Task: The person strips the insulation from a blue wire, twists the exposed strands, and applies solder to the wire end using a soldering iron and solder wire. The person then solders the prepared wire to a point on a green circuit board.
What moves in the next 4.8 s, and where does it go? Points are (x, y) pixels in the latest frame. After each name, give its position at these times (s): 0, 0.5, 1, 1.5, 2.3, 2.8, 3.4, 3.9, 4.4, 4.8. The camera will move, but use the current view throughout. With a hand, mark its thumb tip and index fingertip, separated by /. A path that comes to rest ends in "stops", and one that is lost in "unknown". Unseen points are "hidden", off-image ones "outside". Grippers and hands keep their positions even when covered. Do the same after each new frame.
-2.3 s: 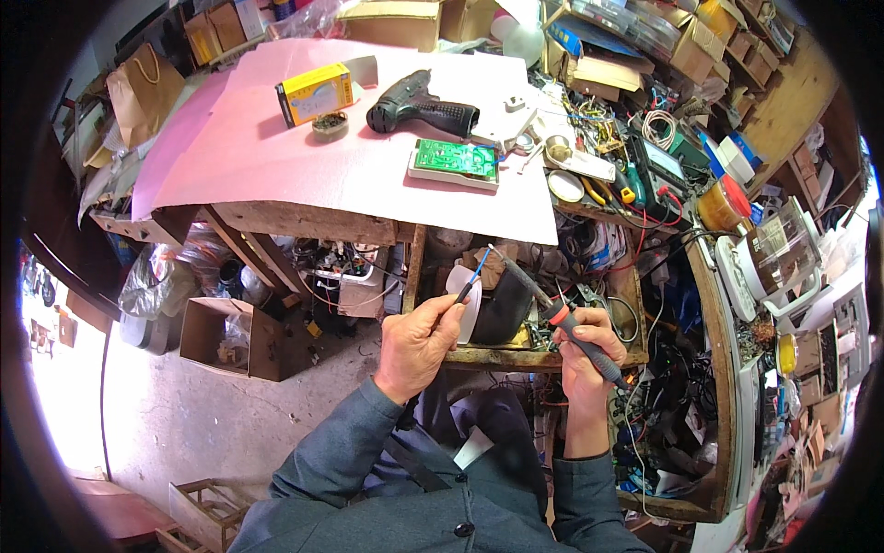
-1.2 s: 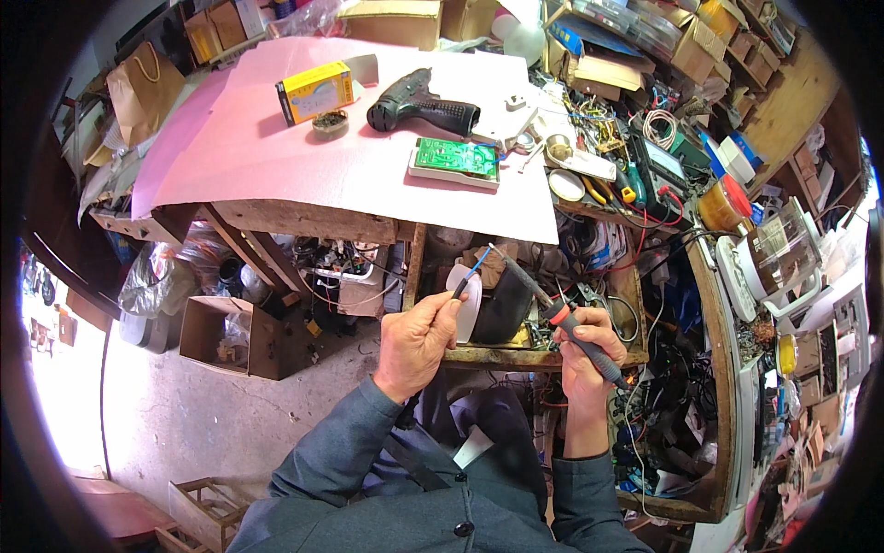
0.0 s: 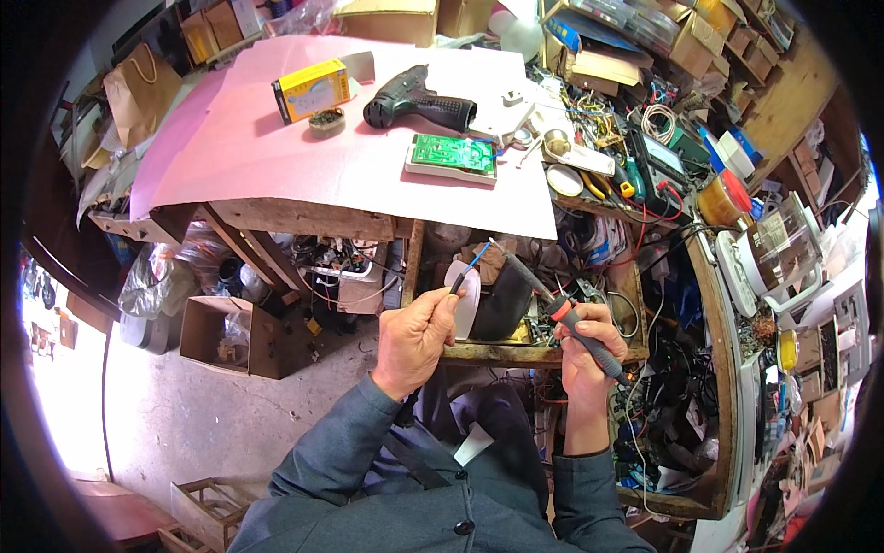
grey and red soldering iron: (562, 312) (581, 303) (556, 315) (556, 317) (555, 319) (555, 320) (535, 342) (487, 364) (479, 338) (478, 337)
black power cord with blue wire: (457, 283) (454, 283) (413, 314) (414, 317) (413, 319) (412, 320) (390, 322) (355, 345) (352, 320) (354, 320)
left hand: (451, 299)/(462, 292) (445, 298)/(459, 294) (402, 333)/(416, 318) (405, 335)/(417, 320) (405, 338)/(413, 323) (402, 337)/(406, 318) (366, 348)/(375, 322) (340, 360)/(344, 341) (340, 332)/(344, 313) (342, 331)/(346, 313)
right hand: (563, 343)/(578, 327) (603, 320)/(600, 306) (587, 311)/(576, 321) (589, 312)/(576, 322) (588, 313)/(576, 324) (588, 312)/(575, 325) (556, 358)/(559, 340) (499, 393)/(505, 373) (490, 369)/(495, 350) (490, 368)/(495, 349)

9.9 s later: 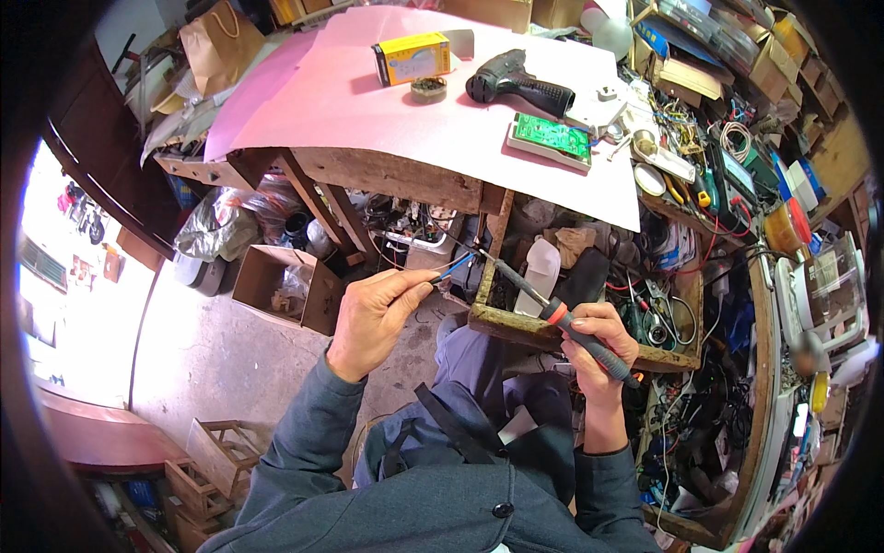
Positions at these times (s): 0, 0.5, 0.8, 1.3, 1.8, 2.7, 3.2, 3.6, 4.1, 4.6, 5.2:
grey and red soldering iron: (558, 314) (553, 315) (559, 313) (573, 296) stops
left hand: (425, 288)/(432, 274) (428, 289)/(434, 274) (430, 289)/(436, 278) (435, 300)/(440, 280) (435, 299)/(440, 277) (435, 300)/(440, 277) (418, 305)/(437, 277) (416, 310)/(439, 276) (436, 303)/(442, 280) (438, 302)/(440, 286) (432, 296)/(436, 287)
right hand: (561, 346)/(574, 326) (556, 347)/(570, 327) (564, 343)/(578, 322) (606, 297)/(598, 303) (609, 295)/(600, 304) (609, 297)/(598, 304) stops

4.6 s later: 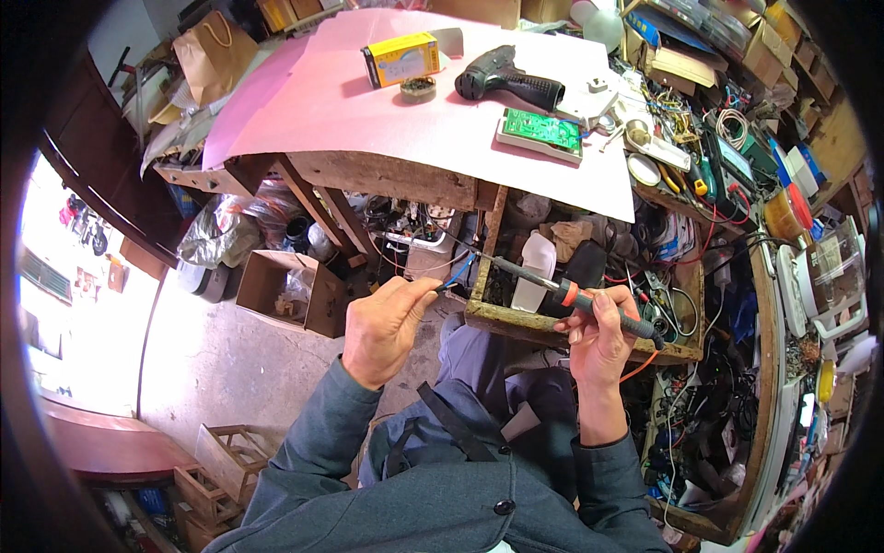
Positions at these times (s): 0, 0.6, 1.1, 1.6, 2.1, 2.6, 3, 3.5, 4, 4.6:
grey and red soldering iron: (570, 294) (571, 296) (570, 296) (569, 296) (569, 296) (563, 308) (550, 305) stops
black power cord with blue wire: (441, 288) (436, 284) (435, 286) (435, 286) (435, 286) (427, 268) (431, 266) (438, 266) stops
left hand: (434, 299)/(435, 284) (428, 294)/(431, 285) (428, 296)/(429, 288) (428, 297)/(428, 289) (426, 299)/(425, 288) (419, 277)/(423, 270) (424, 276)/(430, 272) (430, 277)/(434, 271) stops

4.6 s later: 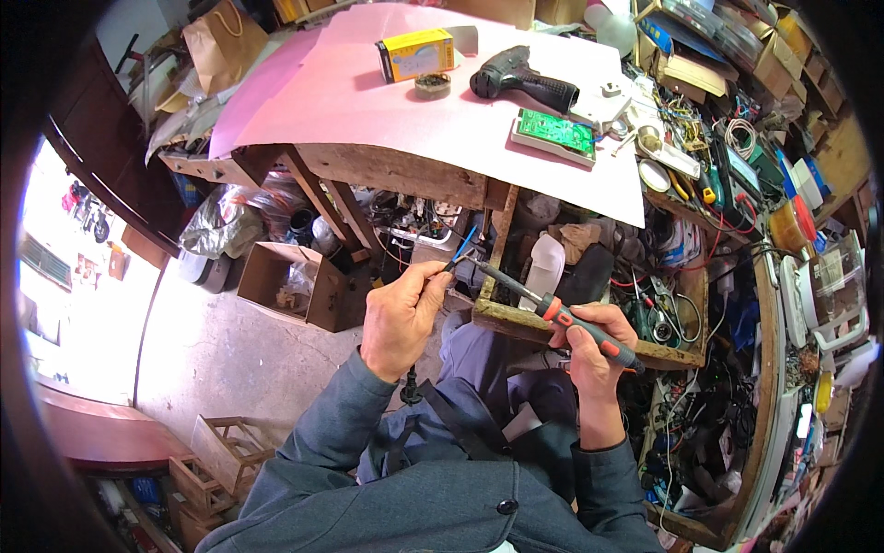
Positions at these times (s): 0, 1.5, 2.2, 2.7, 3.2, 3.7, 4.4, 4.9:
right hand: (569, 329)/(574, 309) (551, 342)/(564, 320) (550, 345)/(563, 324) (551, 344)/(563, 326) (551, 343)/(564, 324) (561, 337)/(574, 316) (593, 302)/(587, 298) (596, 301)/(590, 302)

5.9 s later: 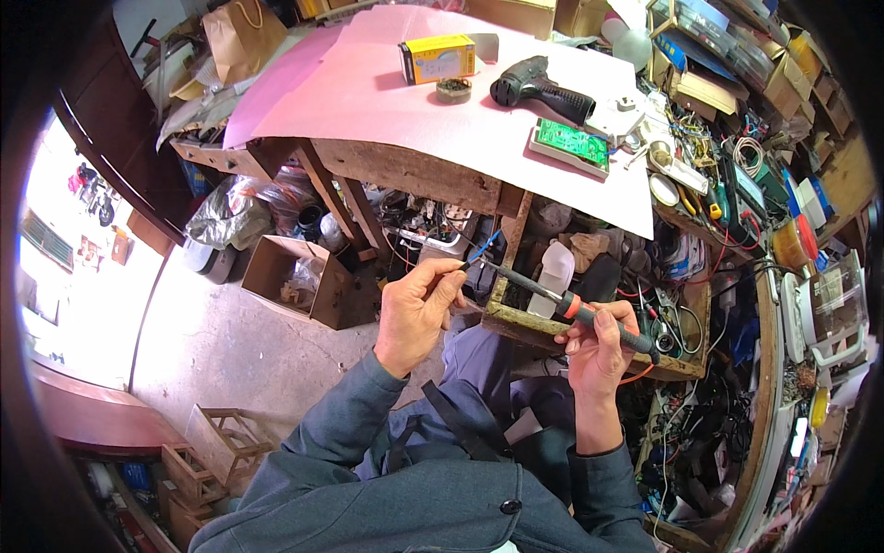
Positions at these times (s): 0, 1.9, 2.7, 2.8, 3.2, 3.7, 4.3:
grey and red soldering iron: (573, 307) (554, 313) (555, 312) (555, 312) (558, 311) (559, 313) (637, 286)
black power cord with blue wire: (464, 265) (458, 261) (459, 259) (459, 259) (459, 259) (458, 261) (454, 196)
left hand: (460, 276)/(462, 269) (452, 275)/(455, 268) (453, 272)/(457, 266) (452, 272)/(457, 266) (452, 271)/(457, 266) (451, 273)/(455, 268) (452, 209)/(455, 209)
right hand: (603, 311)/(597, 312) (566, 339)/(576, 320) (569, 335)/(578, 318) (571, 334)/(579, 317) (575, 332)/(582, 315) (576, 331)/(581, 317) (650, 312)/(658, 293)

